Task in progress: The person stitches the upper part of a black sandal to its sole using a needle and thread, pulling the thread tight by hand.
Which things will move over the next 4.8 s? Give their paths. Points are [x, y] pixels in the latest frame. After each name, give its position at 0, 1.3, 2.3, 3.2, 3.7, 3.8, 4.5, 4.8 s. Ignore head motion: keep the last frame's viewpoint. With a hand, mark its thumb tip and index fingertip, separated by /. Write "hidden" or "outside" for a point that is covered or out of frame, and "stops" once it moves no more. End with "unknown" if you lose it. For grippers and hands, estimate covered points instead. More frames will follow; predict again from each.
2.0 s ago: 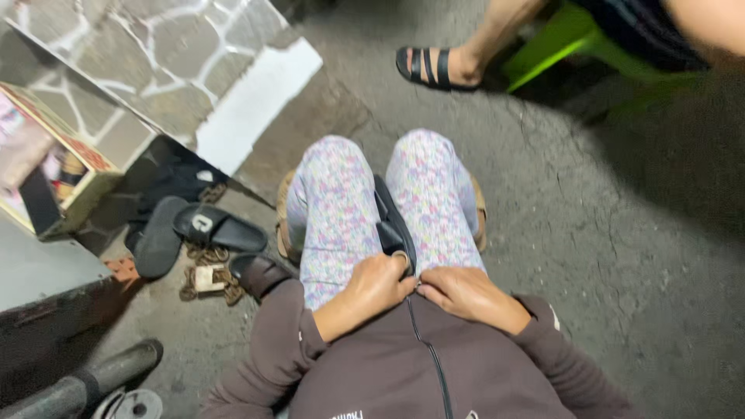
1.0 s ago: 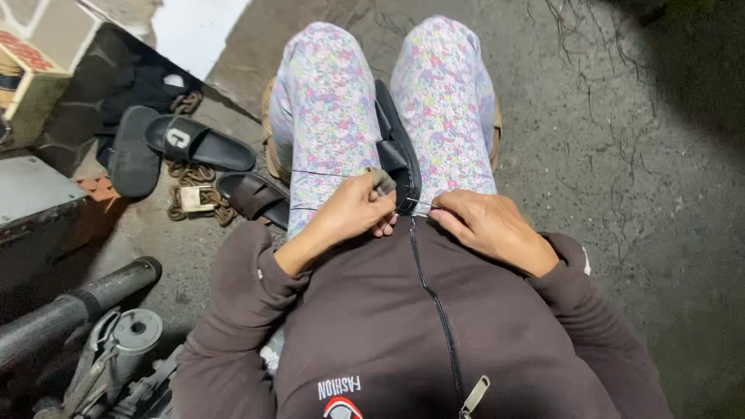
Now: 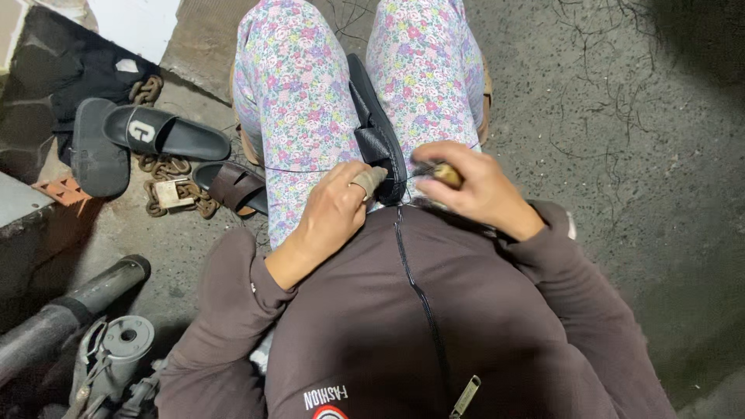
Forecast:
black cross-strap sandal: [377, 130] [345, 148] [396, 125] [383, 91] [385, 100] [386, 98] [379, 88] [380, 88]
wooden-handled stitching awl: [440, 173] [400, 178] [440, 162] [441, 195] [443, 181] [446, 178] hidden hidden
black thread: [297, 170] hidden [328, 167] [295, 184] stops
left hand: [362, 193]/[370, 191] [343, 69]/[331, 90] [163, 138]/[132, 135] [399, 161]/[413, 141] [379, 162]/[390, 146] [384, 187]/[388, 168] [412, 192]/[402, 150] [417, 191]/[407, 150]
right hand: [417, 184]/[416, 155] [373, 201]/[378, 200] [454, 169]/[430, 143] [407, 206]/[417, 161] [413, 194]/[416, 150] [435, 182]/[424, 149] [446, 191]/[415, 172] [459, 191]/[419, 168]

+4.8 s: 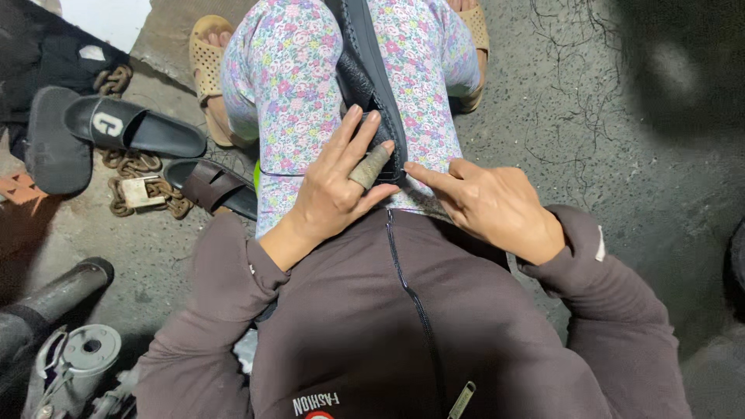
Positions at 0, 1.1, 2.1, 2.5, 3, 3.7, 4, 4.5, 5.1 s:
black cross-strap sandal: [369, 81] [362, 79] [369, 89] [368, 98] [372, 113] [371, 113] [370, 105] [371, 103] [365, 113]
wooden-handled stitching awl: hidden [434, 168] hidden hidden [434, 198] [437, 198] [435, 198] [432, 197] [429, 196]
black thread: [282, 175] [282, 175] [282, 175] [279, 191] [287, 191] [291, 196] [291, 192] [290, 193] [274, 199]
left hand: [402, 188]/[394, 147] [405, 179]/[394, 137] [402, 187]/[401, 148] [385, 190]/[374, 201] [392, 220]/[399, 220] [391, 211]/[387, 204] [392, 200]/[395, 174] [394, 186]/[392, 165] [369, 201]/[350, 207]
right hand: [444, 188]/[405, 165] [433, 176]/[403, 167] [430, 186]/[416, 175] [433, 189]/[419, 179] [429, 204]/[410, 197] [431, 211]/[406, 199] [448, 205]/[412, 189] [487, 213]/[448, 190] [436, 201]/[426, 183]

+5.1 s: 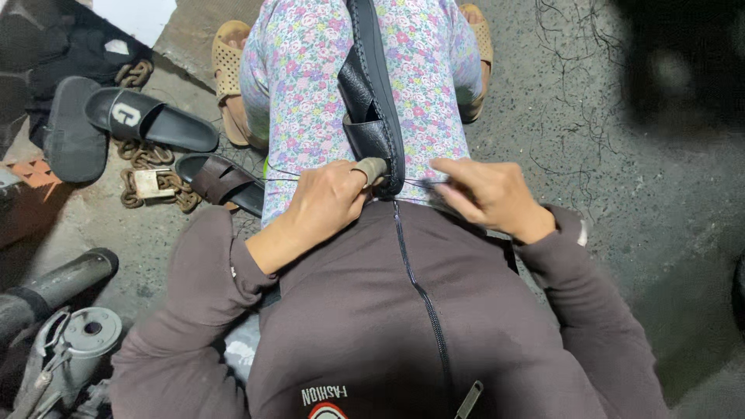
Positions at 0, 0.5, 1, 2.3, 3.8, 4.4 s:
black cross-strap sandal: [374, 95] [375, 102] [374, 95] [354, 85] stops
wooden-handled stitching awl: [433, 182] [589, 229] [697, 261] [408, 156] hidden hidden
black thread: [283, 177] [290, 176] [504, 205] [283, 160] hidden hidden
left hand: [375, 185]/[355, 191] [374, 194]/[362, 203] [366, 192]/[377, 177] [379, 185]/[362, 144] [347, 181]/[337, 144] [349, 183]/[340, 145]
right hand: [440, 187]/[431, 169] [411, 226]/[405, 227] [729, 290]/[709, 286] [382, 186]/[379, 147] [377, 184]/[355, 159] [378, 183]/[351, 159]

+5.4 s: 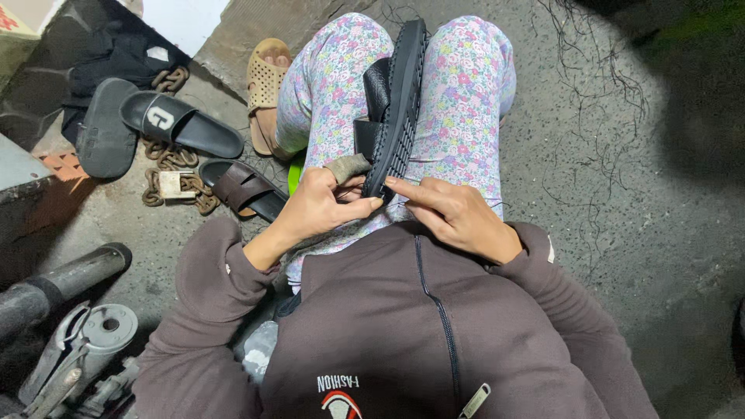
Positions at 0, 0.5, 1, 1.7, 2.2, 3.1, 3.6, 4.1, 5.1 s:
left hand: [377, 209]/[375, 173] [389, 209]/[379, 168] [383, 208]/[379, 172] [388, 204]/[367, 197] [371, 208]/[378, 180] [365, 190]/[370, 190] [354, 200]/[359, 207] [354, 221]/[354, 226] [399, 213]/[417, 187]
right hand: [411, 205]/[386, 183] [420, 206]/[395, 185] [413, 199]/[393, 187] [399, 193]/[385, 184] [407, 195]/[396, 189] [410, 202]/[395, 191] [408, 206]/[393, 195] [407, 205]/[395, 194] [464, 212]/[444, 193]

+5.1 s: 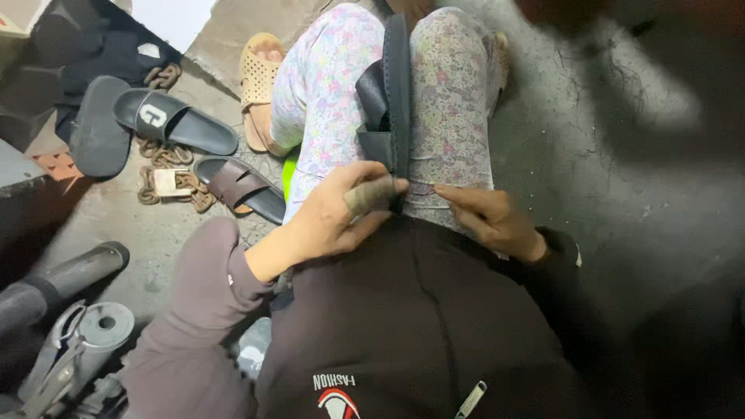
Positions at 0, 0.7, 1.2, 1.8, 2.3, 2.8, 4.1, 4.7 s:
black cross-strap sandal: [388, 111] [385, 113] [391, 110] [389, 107] [398, 108] [396, 108] [397, 106] [411, 103]
wooden-handled stitching awl: hidden [460, 216] [459, 209] [555, 159] [675, 199] [492, 200] [509, 160] [541, 166]
black thread: [420, 186] [429, 195] [431, 196] [451, 184] [531, 182] [443, 188] [445, 207] [474, 206]
left hand: [388, 209]/[405, 183] [405, 215]/[396, 155] [409, 217]/[406, 163] [423, 211]/[423, 159] [428, 211]/[425, 157] [433, 216]/[428, 156] [436, 207]/[430, 158] [449, 215]/[458, 162]
right hand: [455, 207]/[435, 188] [463, 223]/[447, 180] [452, 218]/[445, 179] [551, 168]/[542, 165] outside/[737, 193] [465, 197]/[470, 177] [473, 159]/[476, 173] [508, 158]/[542, 120]

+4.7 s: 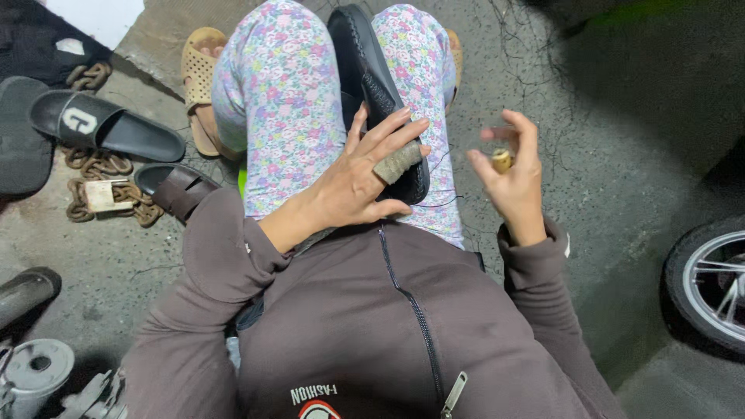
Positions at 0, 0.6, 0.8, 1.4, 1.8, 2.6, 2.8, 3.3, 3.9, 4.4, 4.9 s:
black cross-strap sandal: [376, 99] [367, 95] [350, 105] [348, 106] [349, 106] [346, 107] [349, 103] [345, 112] [353, 119] [377, 127] [389, 46]
wooden-handled stitching awl: [502, 158] [463, 181] [424, 189] hidden hidden hidden hidden hidden hidden hidden hidden
black thread: [442, 200] [428, 173] [395, 175] [420, 160] [420, 160] [420, 160] [420, 160] hidden hidden hidden hidden
left hand: [420, 211]/[426, 157] [424, 212]/[410, 143] [386, 203]/[368, 136] [353, 209]/[337, 138] [352, 207]/[339, 139] [351, 217]/[341, 133] [353, 213]/[341, 130] [208, 135]/[199, 88] [240, 234]/[237, 246] [118, 159]/[111, 167] [390, 195]/[378, 134]
right hand: [471, 151]/[501, 114] [452, 188]/[448, 157] [423, 200]/[413, 173] [377, 209]/[355, 190] [376, 207]/[354, 189] [368, 196]/[349, 185] [364, 194]/[348, 182] [370, 197]/[368, 185] [382, 202]/[380, 186] [396, 204]/[399, 203] [407, 160]/[406, 146]

